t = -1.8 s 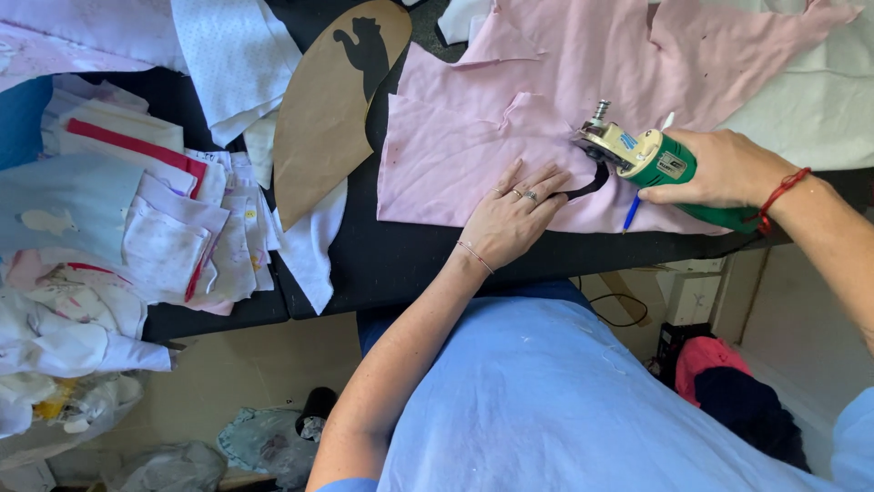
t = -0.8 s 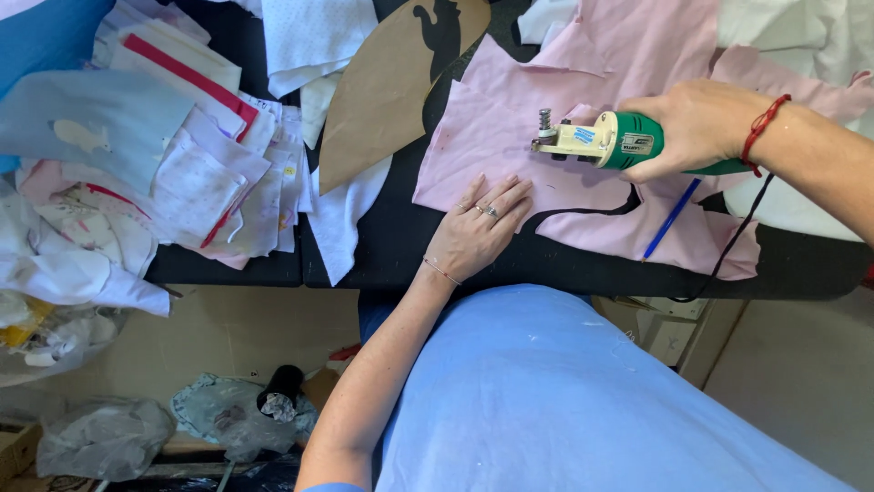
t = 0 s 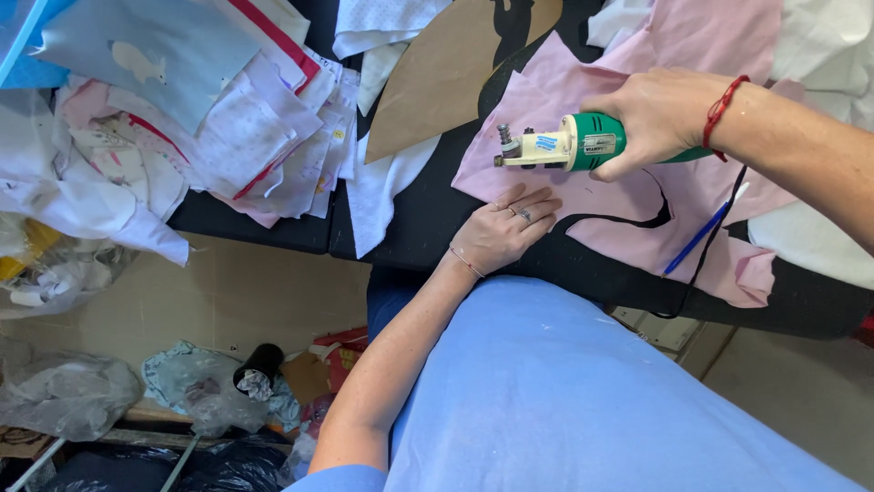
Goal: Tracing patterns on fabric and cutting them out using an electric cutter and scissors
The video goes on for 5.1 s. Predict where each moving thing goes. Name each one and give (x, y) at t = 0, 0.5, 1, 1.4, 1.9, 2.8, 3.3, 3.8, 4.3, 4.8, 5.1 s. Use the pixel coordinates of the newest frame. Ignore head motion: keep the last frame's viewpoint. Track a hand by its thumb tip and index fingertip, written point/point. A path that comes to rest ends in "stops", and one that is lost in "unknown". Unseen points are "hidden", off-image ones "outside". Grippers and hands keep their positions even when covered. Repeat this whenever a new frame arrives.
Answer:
green and cream electric fabric cutter: (582, 142) (541, 141) (491, 158) (686, 126) (773, 244) (712, 303) (712, 303) (712, 303) (712, 303) hidden hidden
small pink bib-shaped fabric piece: (598, 197) (598, 197) (598, 197) (598, 197) (575, 178) (484, 240) (396, 279) (332, 265) (296, 281) (272, 270) (205, 234)
brown cardboard pattern: (453, 66) (453, 66) (453, 66) (453, 66) (453, 66) (453, 66) (453, 66) (453, 66) (461, 62) (414, 52) (376, 54)
plain white fabric piece: (380, 191) (380, 191) (380, 191) (380, 191) (380, 191) (379, 172) (308, 242) (271, 258) (243, 272) (200, 275) (122, 225)
left hand: (545, 219)/(552, 217) (538, 218)/(547, 215) (537, 219)/(547, 216) (495, 202)/(509, 201) (502, 197)/(476, 181) (383, 248)/(353, 217) (284, 324)/(287, 303) (284, 321)/(267, 292) (244, 335)/(238, 304) (183, 323)/(177, 298) (58, 284)/(46, 258)
right hand: (599, 178)/(608, 137) (567, 173)/(569, 128) (515, 187)/(491, 142) (657, 174)/(690, 111) (731, 259)/(802, 271) (451, 289)/(451, 290) (319, 313)/(305, 314) (414, 165)/(403, 153) (394, 176)/(392, 123) (302, 123)/(316, 81) (124, 297)/(120, 270)

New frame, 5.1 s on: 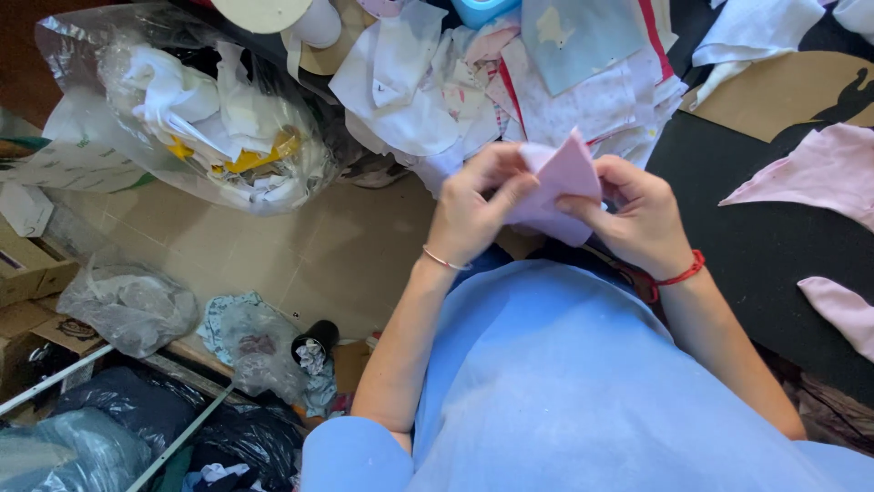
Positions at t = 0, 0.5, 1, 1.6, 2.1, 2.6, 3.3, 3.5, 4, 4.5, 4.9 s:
small pink bib-shaped fabric piece: (560, 184) (527, 197) (534, 244) (552, 217) (556, 261) (557, 222) (628, 251) (626, 252) (622, 255) (616, 256) (624, 264)
plain white fabric piece: (533, 154) (512, 179) (511, 180) (509, 182) (484, 201) hidden hidden hidden hidden hidden hidden
white fabric piece with small print: (393, 71) (398, 75) (514, 182) (574, 165) (564, 202) (543, 182) (581, 241) (571, 244) (578, 238) (577, 234) (583, 239)
lavender patterned fabric piece: hidden hidden (382, 96) (406, 114) (384, 115) (475, 230) (561, 169) (585, 145) (553, 165) (561, 159) (563, 163)
white floral fabric piece: hidden hidden (435, 83) (435, 83) (435, 83) (435, 83) (419, 106) (424, 103) (413, 108) (366, 43) outside
left hand: (540, 177)/(535, 156) (468, 108)/(449, 112) (500, 220)/(490, 213) (434, 114)/(416, 129) (371, 151)/(382, 127) (502, 249)/(523, 193) (425, 150)/(428, 137) (423, 149)/(426, 137) (407, 107)/(394, 115) (347, 52)/(328, 73) outside
right hand: (555, 206)/(570, 184) (526, 210)/(531, 196) (525, 208)/(521, 206) (566, 218)/(562, 209) (564, 262)/(563, 244) (574, 234)/(580, 209) (610, 212)/(622, 226) (601, 229)/(617, 245) (603, 226)/(610, 223) (601, 226)/(608, 221) (603, 228)/(614, 227)

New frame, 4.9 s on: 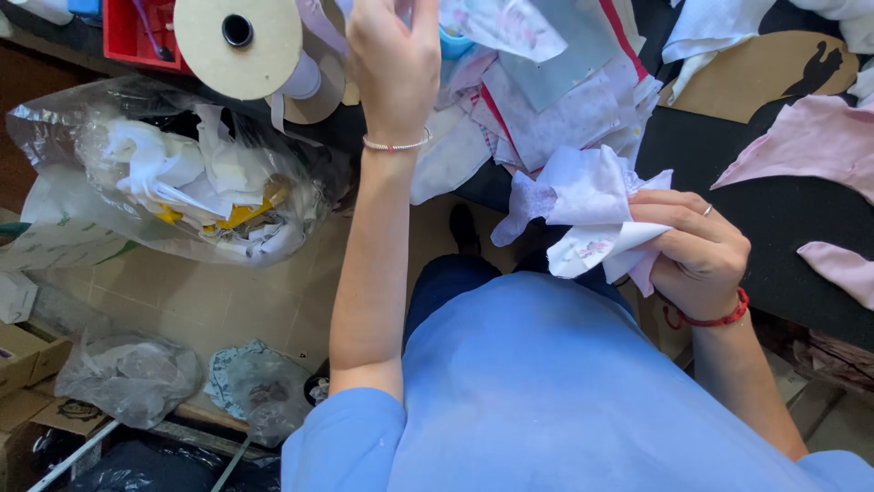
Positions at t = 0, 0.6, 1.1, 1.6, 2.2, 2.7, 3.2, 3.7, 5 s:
small pink bib-shaped fabric piece: (642, 271) (627, 267) (647, 339) (494, 427) outside outside outside outside outside
white fabric piece with small print: (594, 249) (580, 247) (580, 322) (462, 388) outside outside outside outside outside
lavender patterned fabric piece: (574, 189) (558, 188) (544, 272) (475, 326) (159, 484) outside outside outside hidden
white floral fabric piece: (498, 25) (470, 39) (470, 39) (470, 39) hidden hidden hidden hidden hidden
folded white fabric piece: (448, 153) (456, 152) (388, 179) (377, 374) outside outside outside outside hidden
left hand: outside/(392, 15) (454, 148)/(435, 161) (410, 222)/(359, 201) (393, 381)/(362, 378) outside outside outside outside outside
right hand: (618, 240)/(627, 237) (605, 246)/(608, 234) (599, 331)/(613, 330) (486, 412)/(480, 417) outside outside outside outside outside

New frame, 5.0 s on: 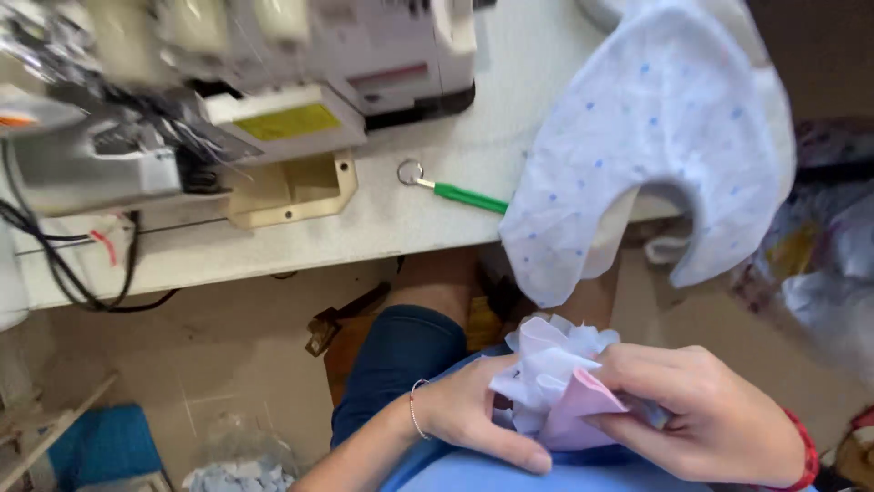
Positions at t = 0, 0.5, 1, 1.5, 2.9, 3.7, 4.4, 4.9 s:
small pink bib-shaped fabric piece: (579, 410) outside (404, 471) (373, 374) (394, 333) (407, 392) (384, 400) (384, 400)
white fabric piece with small print: (544, 369) (460, 428) (393, 402) (404, 331) (404, 331) (404, 331) (403, 348) (499, 330)
left hand: (538, 463)/(567, 386) (408, 427)/(456, 440) (339, 419)/(352, 420) (284, 349)/(272, 337) (413, 353)/(412, 358) (343, 420)/(331, 422) (379, 330)/(372, 325) (325, 376)/(305, 360)
right hand: (601, 421)/(587, 409) outside (398, 457)/(425, 451) (371, 347)/(363, 339) (420, 364)/(426, 357) (457, 388)/(461, 392) (424, 362)/(437, 363) (686, 347)/(689, 355)

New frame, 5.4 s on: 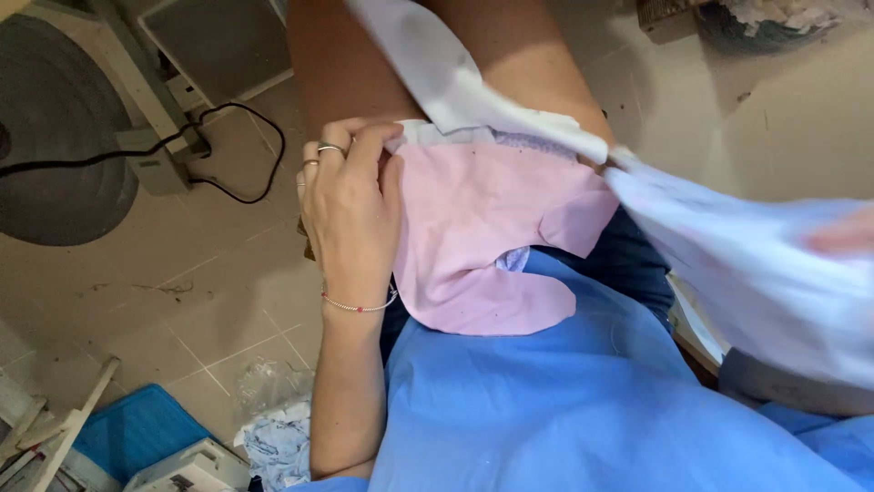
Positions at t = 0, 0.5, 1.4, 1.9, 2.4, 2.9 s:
small pink bib-shaped fabric piece: (485, 232) (477, 235) (464, 262) (465, 247) (476, 220) (453, 241)
white fabric piece with small print: (647, 164) (707, 245) (552, 278) (532, 291) (525, 292) (542, 289)
left hand: (397, 164)/(391, 135) (399, 178)/(378, 158) (448, 232)/(437, 219) (457, 243)/(435, 221) (458, 234)/(441, 193) (416, 209)/(396, 154)

